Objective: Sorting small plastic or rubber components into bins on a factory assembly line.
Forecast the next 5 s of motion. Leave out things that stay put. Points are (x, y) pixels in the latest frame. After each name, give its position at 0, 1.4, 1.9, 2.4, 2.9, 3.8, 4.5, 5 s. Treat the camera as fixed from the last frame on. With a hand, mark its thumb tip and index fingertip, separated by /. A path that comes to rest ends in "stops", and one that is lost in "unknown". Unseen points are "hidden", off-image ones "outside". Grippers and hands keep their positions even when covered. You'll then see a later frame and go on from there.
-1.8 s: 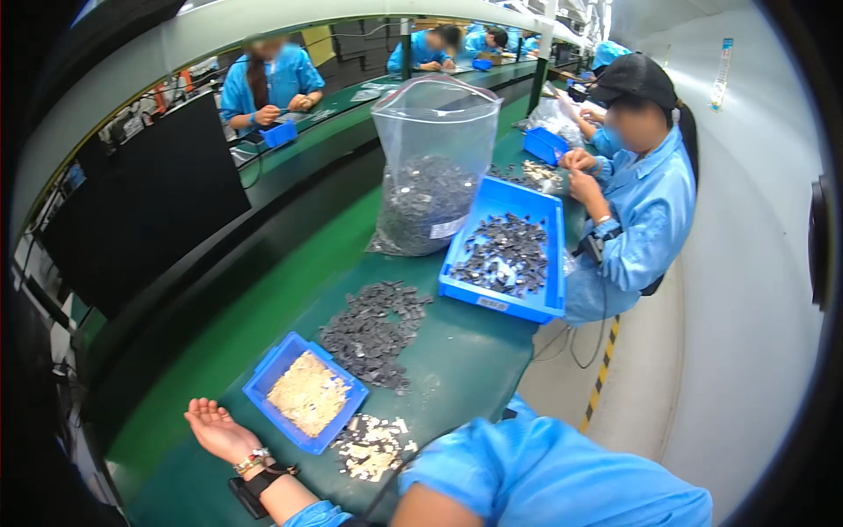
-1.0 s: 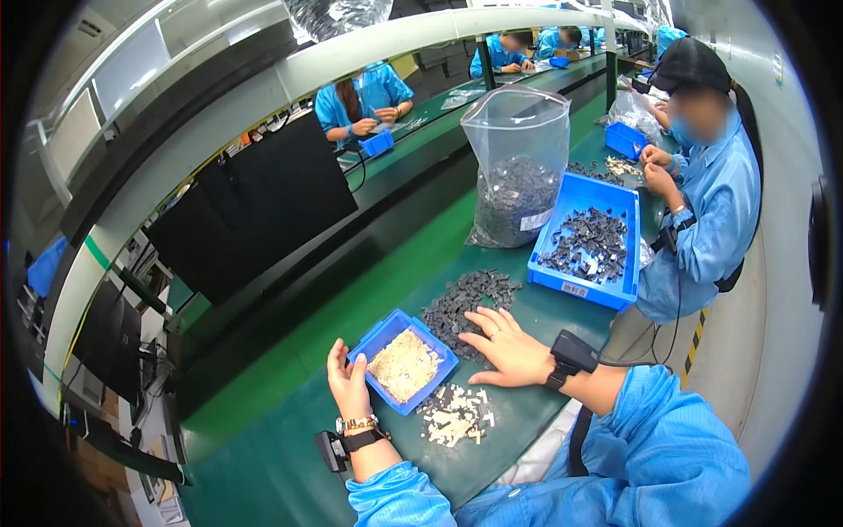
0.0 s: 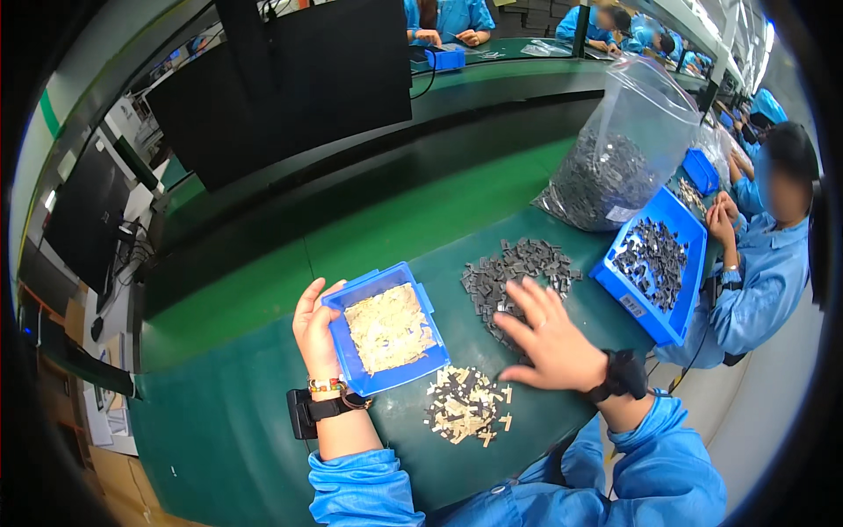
small blue bin of beige paper scraps: (385, 328) (423, 321) (435, 325) stops
small black adhesive tab: hidden hidden (481, 377) (426, 335) (434, 339) stops
left hand: (334, 308)/(323, 276) (372, 283)/(369, 261) (377, 291)/(378, 274) (426, 339)/(428, 331) (428, 342)/(432, 341) (425, 350)/(425, 347) (437, 350)/(436, 342) (431, 350)/(435, 348)
right hand: (503, 373)/(499, 320) (478, 408)/(480, 397) (485, 379)/(488, 380) (437, 338)/(428, 336) (442, 340)/(436, 334) (459, 334)/(452, 328) (452, 344)/(450, 343) (452, 348)/(447, 344)

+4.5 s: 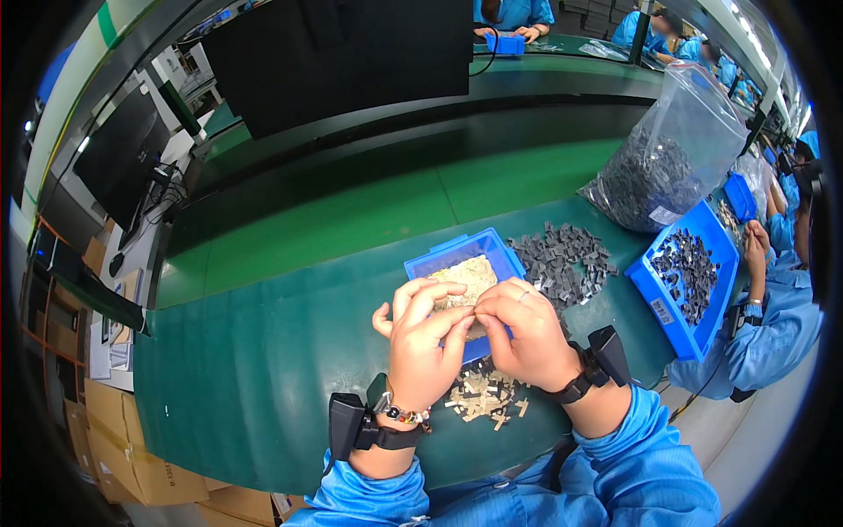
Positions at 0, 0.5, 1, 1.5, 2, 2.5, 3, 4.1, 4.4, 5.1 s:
small black adhesive tab: (473, 314) (470, 314) (456, 307) (469, 314) (464, 317) (472, 306) (466, 316) (529, 262) (519, 276) (492, 309)
dark gray plastic piece: hidden hidden hidden hidden hidden hidden hidden hidden (561, 248) (482, 314)
left hand: (467, 321)/(467, 312) (461, 320)/(465, 319) (450, 313)/(453, 311) (461, 319)/(464, 316) (455, 320)/(458, 323) (448, 315)/(450, 310) (458, 320)/(461, 321) (437, 318)/(434, 281) (426, 330)/(441, 274) (468, 325)/(467, 307)
right hand: (484, 316)/(482, 314) (483, 320)/(479, 316) (491, 314)/(488, 310) (485, 322)/(479, 317) (483, 325)/(479, 320) (493, 312)/(484, 308) (492, 327)/(472, 320) (536, 263)/(536, 256) (565, 257)/(563, 227) (493, 317)/(491, 289)

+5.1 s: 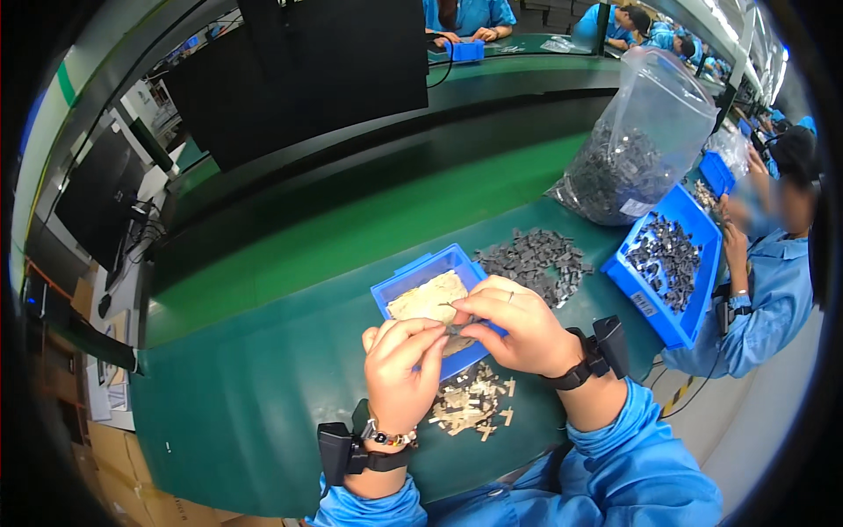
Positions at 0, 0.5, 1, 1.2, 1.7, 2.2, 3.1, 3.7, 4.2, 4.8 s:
small black adhesive tab: (460, 325) (457, 328) (453, 330) (453, 330) (450, 332) (452, 343) (660, 229) hidden hidden hidden
dark gray plastic piece: (452, 331) (437, 340) (441, 339) (442, 339) (441, 341) (444, 349) (658, 233) hidden hidden hidden
left hand: (440, 342)/(436, 326) (419, 343)/(424, 333) (420, 343)/(430, 337) (421, 344)/(431, 339) (423, 346)/(431, 336) (427, 347)/(435, 348) (409, 332)/(409, 347) (389, 345)/(378, 299) (394, 342)/(389, 293) (394, 338)/(390, 290)
right hand: (463, 332)/(456, 307) (455, 339)/(456, 326) (450, 344)/(450, 339) (452, 342)/(451, 339) (452, 343)/(450, 340) (458, 351)/(457, 349) (669, 235)/(654, 222) (583, 241)/(604, 216) (628, 287)/(639, 287) (626, 286)/(634, 286)

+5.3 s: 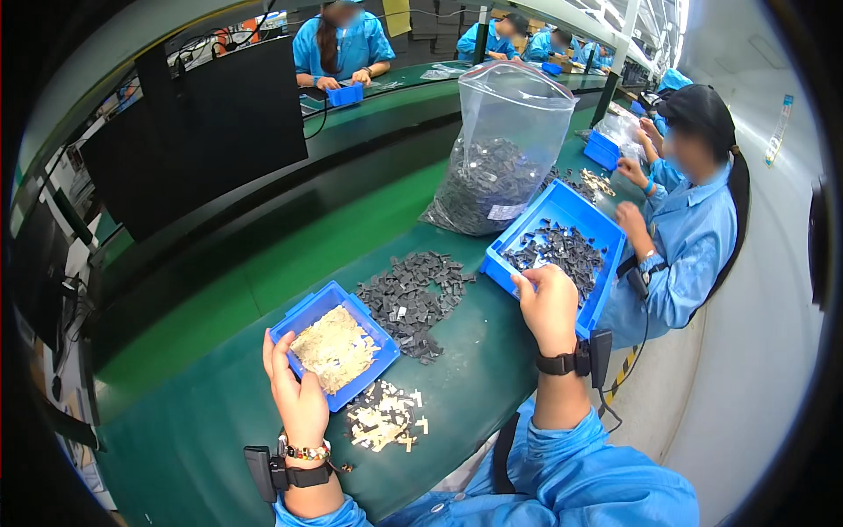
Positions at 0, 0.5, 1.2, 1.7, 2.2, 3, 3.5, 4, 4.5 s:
large blue tray of black parts: (556, 257) (556, 254) (573, 252) (560, 250) (571, 246) (553, 253) (548, 256) stops
left hand: (304, 376)/(292, 333) (289, 370)/(279, 333) (292, 353)/(283, 328) (286, 352)/(277, 326) (282, 355)/(277, 327) (297, 364)/(290, 337) (307, 365)/(300, 337) (306, 374)/(292, 332) (309, 372)/(290, 331)
right hand: (515, 279)/(526, 279) (496, 266)/(502, 275) (573, 327)/(595, 312) (572, 316)/(569, 302) (558, 324)/(574, 294) (550, 333)/(574, 296) (560, 326)/(586, 301) (506, 350)/(516, 328) (451, 346)/(450, 333)

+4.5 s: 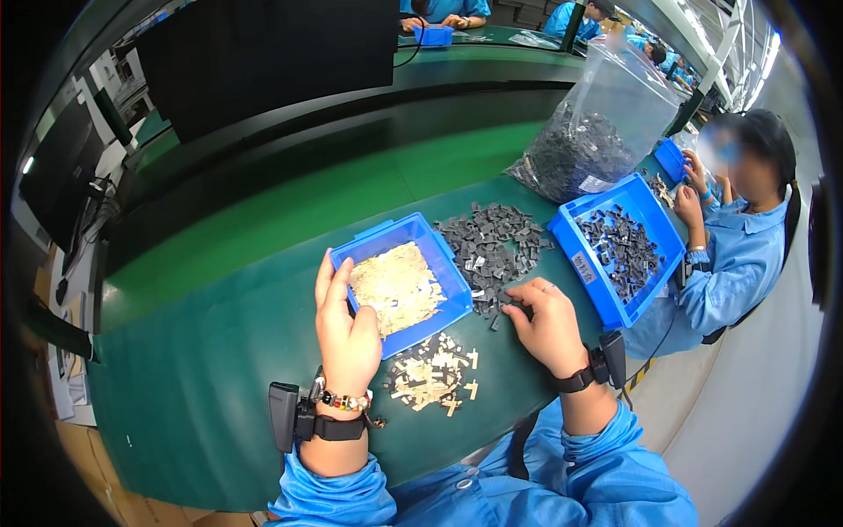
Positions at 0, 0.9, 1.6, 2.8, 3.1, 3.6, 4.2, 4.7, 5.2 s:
small black adhesive tab: hidden hidden (456, 337) (486, 329) (370, 294) (366, 293) (382, 298) (382, 290) (389, 297)
left hand: (360, 308)/(350, 259) (336, 305)/(329, 259) (343, 302)/(337, 257) (358, 301)/(349, 260) (353, 291)/(374, 288) (362, 301)/(373, 298) (382, 305)/(385, 305) (372, 300)/(373, 302) (386, 306)/(384, 301)
right hand: (511, 310)/(513, 297) (475, 311)/(476, 272) (471, 352)/(462, 343) (504, 342)/(498, 333) (409, 305)/(399, 287) (390, 306)/(385, 296) (400, 302)/(393, 296) (407, 295)/(391, 283) (403, 299)/(400, 295)

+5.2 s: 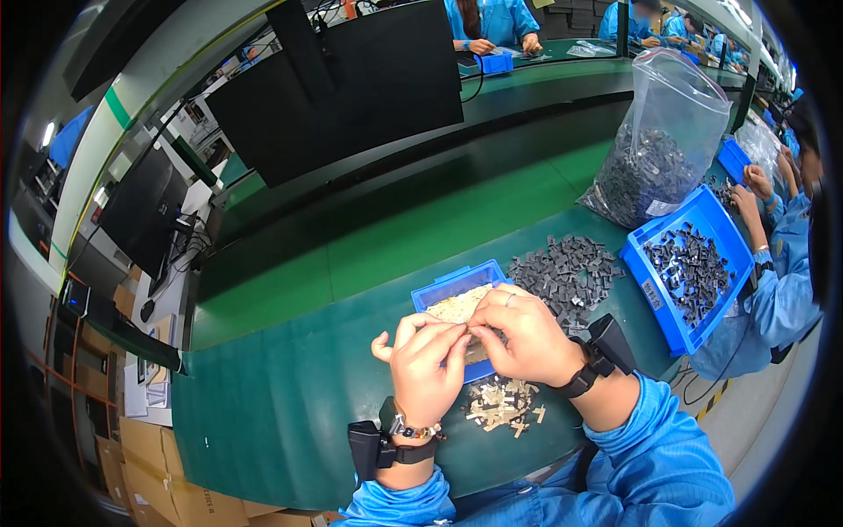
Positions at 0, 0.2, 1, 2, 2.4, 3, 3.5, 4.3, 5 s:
small black adhesive tab: (468, 329) (465, 330) (471, 330) (465, 338) (465, 326) (550, 250) (531, 280) (494, 331) (493, 333)
dark gray plastic piece: hidden hidden hidden hidden hidden hidden (564, 250) (488, 342) (487, 343)
left hand: (464, 337)/(463, 332) (461, 338)/(462, 333) (467, 340)/(467, 337) (455, 339)/(457, 342) (460, 337)/(461, 330) (454, 334)/(454, 314) (458, 336)/(462, 322) (478, 348)/(475, 346) (479, 349)/(479, 347)
right hand: (480, 331)/(477, 328) (479, 334)/(474, 331) (484, 333)/(482, 330) (482, 337)/(490, 325) (482, 336)/(486, 325) (554, 258)/(552, 246) (569, 267)/(560, 242) (497, 339)/(495, 342) (495, 340)/(493, 341)

